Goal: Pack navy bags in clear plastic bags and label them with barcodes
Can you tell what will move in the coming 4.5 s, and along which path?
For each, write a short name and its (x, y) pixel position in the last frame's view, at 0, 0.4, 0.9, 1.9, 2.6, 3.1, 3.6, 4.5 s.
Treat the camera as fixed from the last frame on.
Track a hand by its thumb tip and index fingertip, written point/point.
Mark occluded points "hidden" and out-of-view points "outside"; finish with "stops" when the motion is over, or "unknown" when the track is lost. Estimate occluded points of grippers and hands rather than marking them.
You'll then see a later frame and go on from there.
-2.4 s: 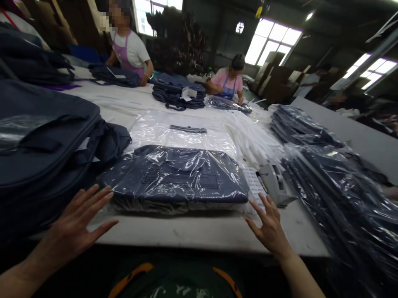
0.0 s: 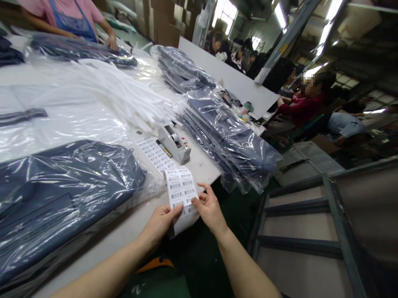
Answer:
navy bag wrapped in clear plastic: (56, 199) (56, 199) (56, 199) (56, 199) (56, 199) (56, 199) (56, 199) outside
strip of barcode labels: (174, 182) (171, 179) (170, 177) (167, 178) (173, 179) (172, 180) (161, 161) (161, 161)
single barcode sticker: hidden hidden hidden hidden (185, 211) (187, 212) (124, 217) outside
left hand: (185, 204)/(191, 208) (179, 205)/(186, 201) (175, 204)/(181, 202) (179, 206)/(184, 204) (184, 212)/(187, 204) (182, 214)/(186, 206) unknown
right hand: (191, 200)/(195, 188) (187, 212)/(183, 206) (185, 220)/(183, 215) (185, 214)/(183, 217) (188, 213)/(188, 214) (195, 215)/(193, 217) unknown

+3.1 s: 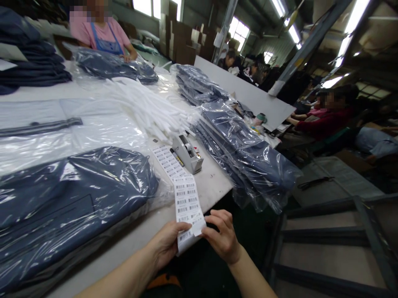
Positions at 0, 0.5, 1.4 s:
navy bag wrapped in clear plastic: (68, 205) (68, 205) outside
strip of barcode labels: (183, 190) (173, 170) (173, 170)
single barcode sticker: (198, 228) (137, 225) (2, 220)

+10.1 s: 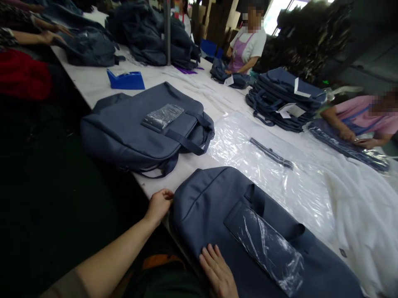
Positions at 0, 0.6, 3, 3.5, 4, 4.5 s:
navy duffel bag: (258, 244) (253, 238) (217, 226) (228, 239) (219, 238) (239, 231)
left hand: (174, 199)/(175, 195) (165, 208)/(161, 205) (182, 263)/(197, 272) (185, 275)/(200, 273) unknown
right hand: (212, 274)/(201, 258) (203, 290)/(196, 269) outside outside outside (278, 263)/(281, 246)

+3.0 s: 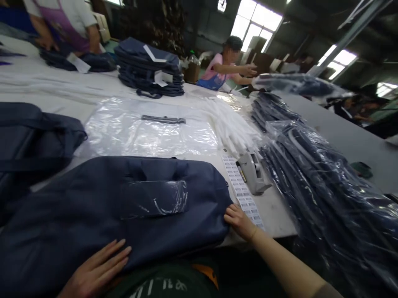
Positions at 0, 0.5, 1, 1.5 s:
navy duffel bag: (127, 211) (145, 210) (147, 216) (149, 195)
left hand: (113, 273)/(129, 262) (105, 281)/(126, 260) unknown
right hand: (228, 218)/(228, 225) (190, 253)/(175, 247) (188, 251)/(175, 249) (189, 188)/(189, 177)

